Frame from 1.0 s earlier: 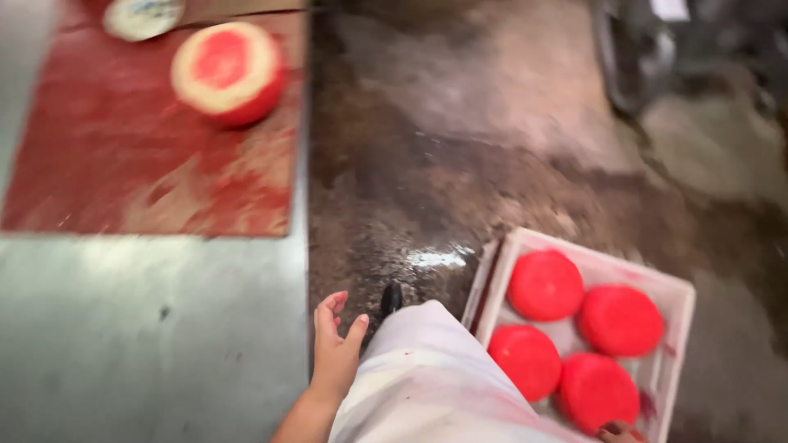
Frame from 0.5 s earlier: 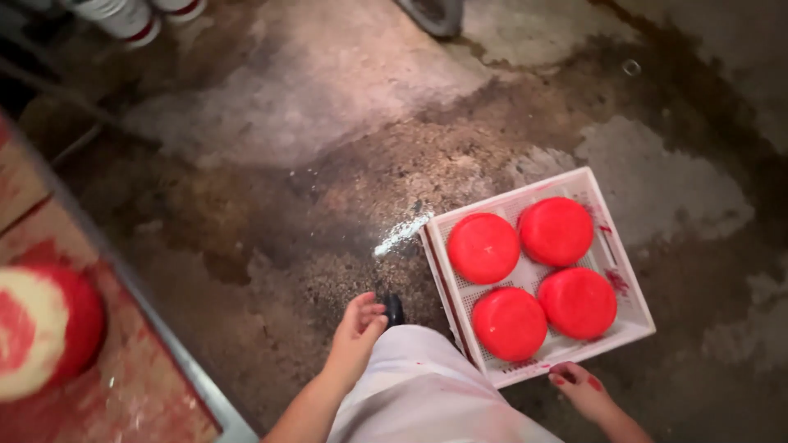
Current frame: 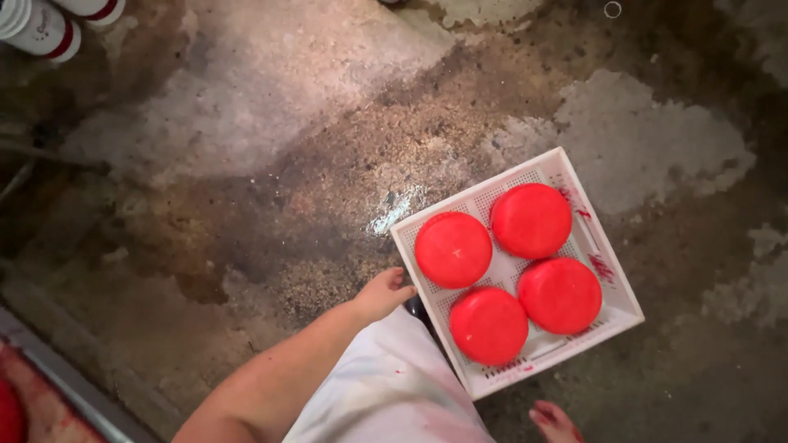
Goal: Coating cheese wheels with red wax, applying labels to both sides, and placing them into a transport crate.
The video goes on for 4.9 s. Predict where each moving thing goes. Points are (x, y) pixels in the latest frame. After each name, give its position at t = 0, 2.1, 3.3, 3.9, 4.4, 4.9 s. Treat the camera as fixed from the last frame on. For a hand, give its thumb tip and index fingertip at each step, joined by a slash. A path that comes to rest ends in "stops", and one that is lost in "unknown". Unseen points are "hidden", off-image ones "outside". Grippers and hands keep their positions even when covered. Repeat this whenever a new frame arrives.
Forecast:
cheese wheel partly coated in red wax: hidden (81, 348) outside outside outside outside
left hand: (414, 291)/(403, 271) (64, 409)/(63, 385) outside outside outside outside

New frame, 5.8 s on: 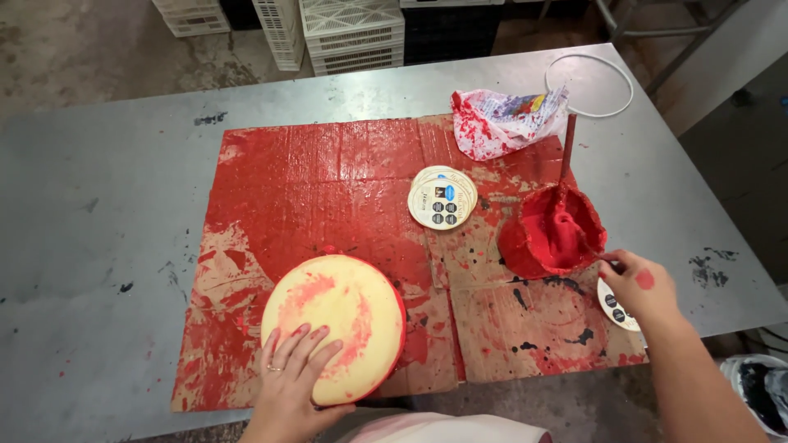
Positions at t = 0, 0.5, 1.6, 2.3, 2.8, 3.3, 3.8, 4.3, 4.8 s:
cheese wheel partly coated in red wax: (334, 329) (332, 329) (331, 329) (331, 330) (330, 331) (329, 330) (333, 329) (340, 310) (343, 316)
small red paint roller with black handle: (576, 241) (568, 237) (564, 248) (500, 242) (420, 300) (417, 292) (395, 274) (381, 248) (395, 252)
left hand: (356, 406)/(340, 346) (354, 407)/(338, 347) (354, 406)/(338, 347) (347, 412)/(334, 357) (294, 437)/(286, 395) (303, 425)/(291, 366) (322, 397)/(325, 376) (375, 380)/(359, 349) (322, 348)/(295, 310)
right hand: (603, 264)/(601, 263) (593, 259)/(591, 257) (586, 278)/(586, 270) (516, 298)/(515, 286) (446, 340)/(441, 330) (449, 329)/(443, 319) (427, 303)/(419, 297) (422, 270)/(414, 269) (434, 275)/(427, 273)

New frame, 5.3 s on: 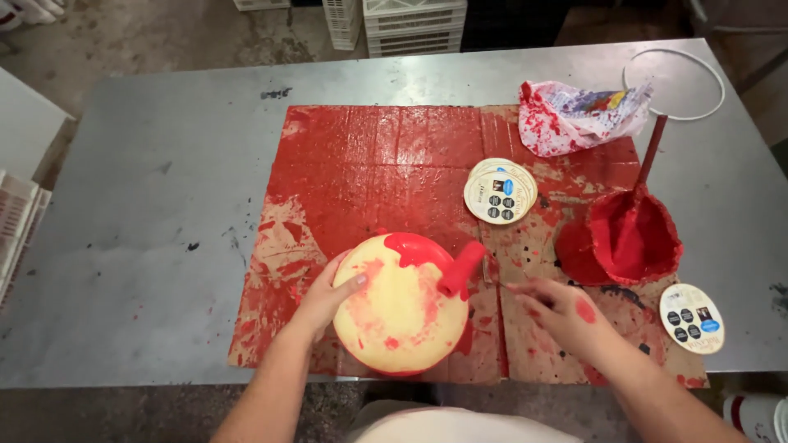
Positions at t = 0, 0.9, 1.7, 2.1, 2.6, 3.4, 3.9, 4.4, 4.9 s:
small red paint roller with black handle: (473, 271) (427, 239) (480, 287) (461, 262) (446, 272) (425, 260) (427, 254) (446, 248) (478, 322)
left hand: (366, 277)/(358, 253) (351, 308)/(333, 289) (350, 308)/(334, 290) (350, 308)/(333, 291) (351, 309)/(328, 287) (360, 317)/(335, 283) stops
right hand: (515, 297)/(504, 289) (469, 261)/(462, 257) (519, 320)/(508, 313) (495, 305)/(487, 290) (485, 329)/(478, 301) (472, 323)/(458, 284) (451, 299)/(456, 289) (478, 288)/(476, 276) (503, 379)/(501, 359)

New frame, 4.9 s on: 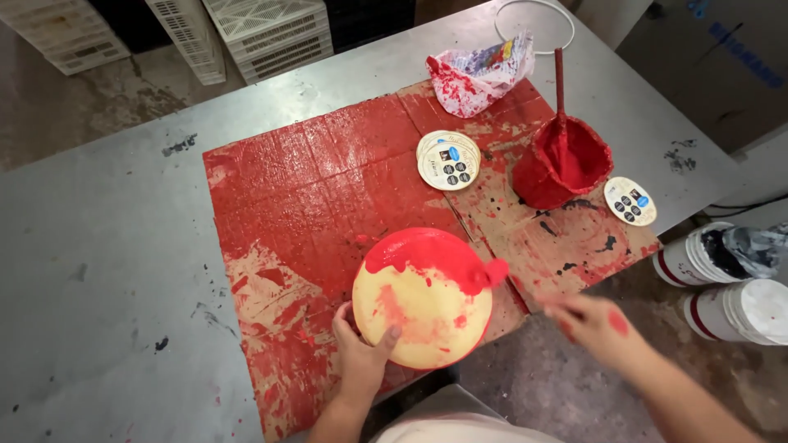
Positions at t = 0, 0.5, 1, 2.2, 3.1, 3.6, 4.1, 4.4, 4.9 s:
small red paint roller with black handle: (500, 278) (487, 259) (477, 252) (479, 299) (502, 288) (497, 258) (498, 193) (489, 235) (401, 201)
left hand: (396, 327)/(349, 306) (392, 326)/(346, 307) (388, 327)/(346, 306) (391, 327)/(347, 309) (388, 326)/(349, 306) (388, 305)/(364, 290) (391, 330)/(383, 321) (396, 340)/(395, 334) (432, 339)/(448, 331)
right hand: (546, 314)/(533, 300) (520, 307)/(512, 291) (505, 295)/(497, 287) (542, 344)/(519, 311) (549, 322)/(536, 302) (510, 301)/(500, 299) (523, 234)/(509, 241) (509, 270)/(492, 276) (443, 204)/(434, 206)

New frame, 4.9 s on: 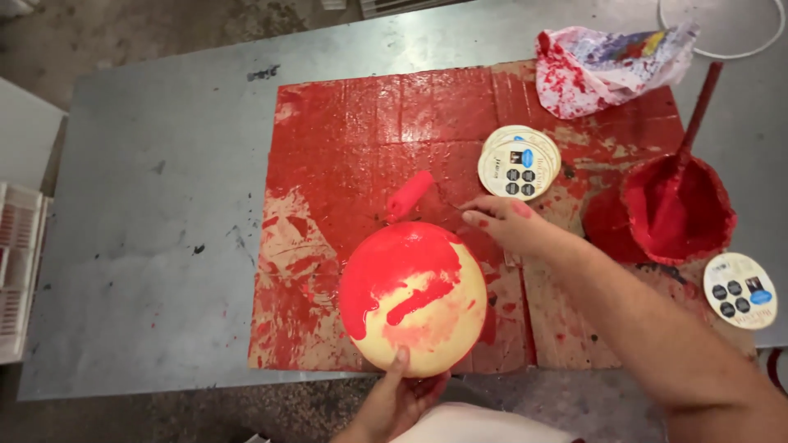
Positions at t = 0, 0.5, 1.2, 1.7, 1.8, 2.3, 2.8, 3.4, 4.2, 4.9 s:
small red paint roller with black handle: (422, 197) (502, 268) (480, 244) (488, 271) (445, 260) (459, 297) (468, 312) (472, 306) (487, 265) (475, 238)
left hand: (401, 348)/(429, 344) (391, 368)/(407, 363) (357, 374)/(371, 366) (341, 363)/(356, 354) (343, 362)/(358, 354) (347, 355)/(361, 352) (353, 357)/(357, 351) (349, 353)/(356, 344) (316, 226)/(365, 250) (306, 309)/(358, 314)
right hand: (466, 216)/(458, 213) (555, 296)/(532, 275) (529, 274)/(507, 254) (560, 335)/(523, 291) (532, 318)/(475, 271) (539, 367)/(494, 319) (541, 394)/(504, 334) (539, 377)/(512, 326) (505, 323)/(505, 307) (511, 294)/(499, 266)

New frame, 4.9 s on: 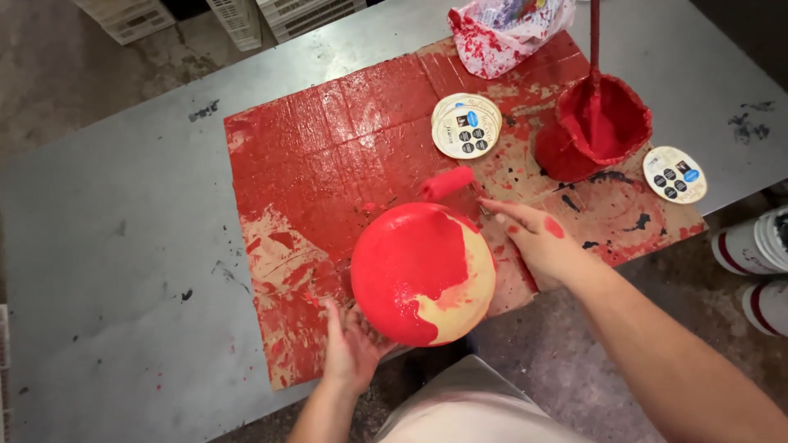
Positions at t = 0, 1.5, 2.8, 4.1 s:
small red paint roller with black handle: (458, 186) (502, 272) (522, 246) (486, 333)
left hand: (323, 304)/(372, 297) (328, 302)/(373, 299) (319, 254)/(361, 266) (328, 318)/(372, 320)
right hand: (504, 222)/(486, 205) (541, 334)/(526, 298) (504, 293)/(506, 294) (520, 391)/(516, 366)

